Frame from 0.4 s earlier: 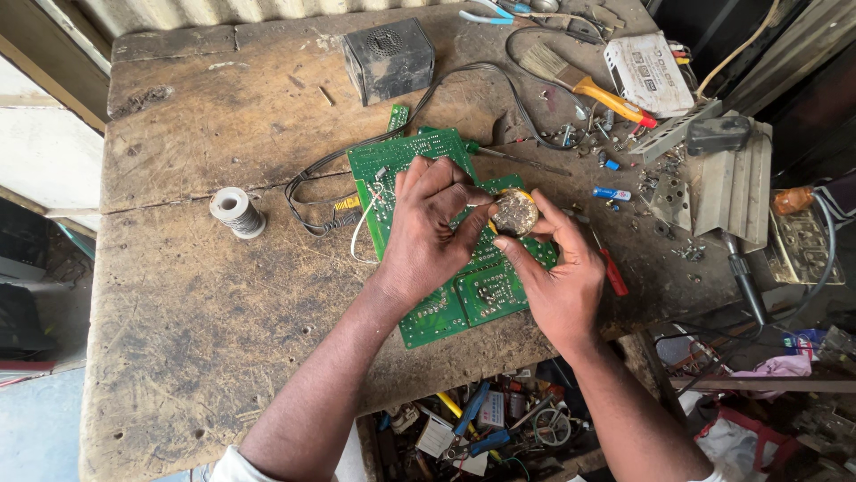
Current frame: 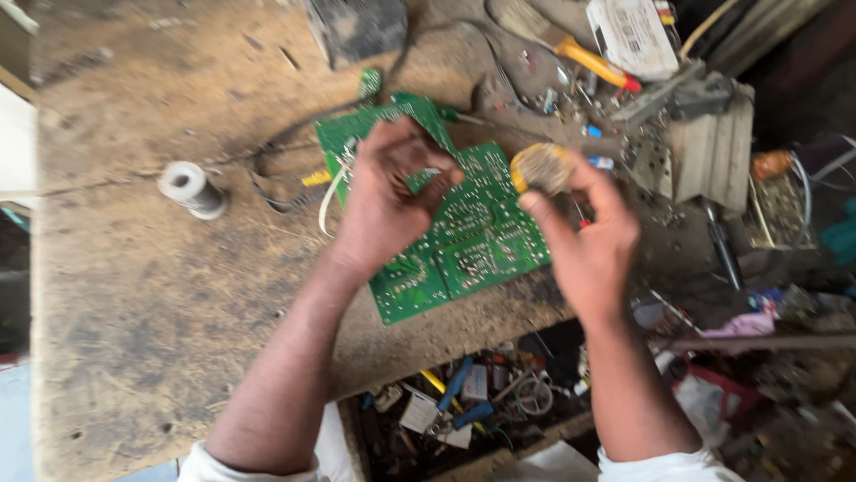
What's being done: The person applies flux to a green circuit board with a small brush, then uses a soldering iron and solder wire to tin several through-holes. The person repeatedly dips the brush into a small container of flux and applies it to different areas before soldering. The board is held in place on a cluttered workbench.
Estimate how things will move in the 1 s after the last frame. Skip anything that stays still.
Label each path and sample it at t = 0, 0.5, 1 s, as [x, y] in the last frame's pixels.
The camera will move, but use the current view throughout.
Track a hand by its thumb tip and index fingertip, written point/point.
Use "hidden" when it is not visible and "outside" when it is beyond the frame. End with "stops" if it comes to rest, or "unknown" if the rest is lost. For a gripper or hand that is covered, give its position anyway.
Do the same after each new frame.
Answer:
small round yellow flux container: [542, 170] [617, 202] [617, 202]
thin metal flux applicator: [436, 170] [427, 166] [434, 153]
left hand: [454, 179]/[454, 173] [448, 172]/[437, 167] [446, 156]/[449, 153]
right hand: [532, 201]/[562, 159] [630, 227]/[664, 202] [541, 209]/[569, 162]

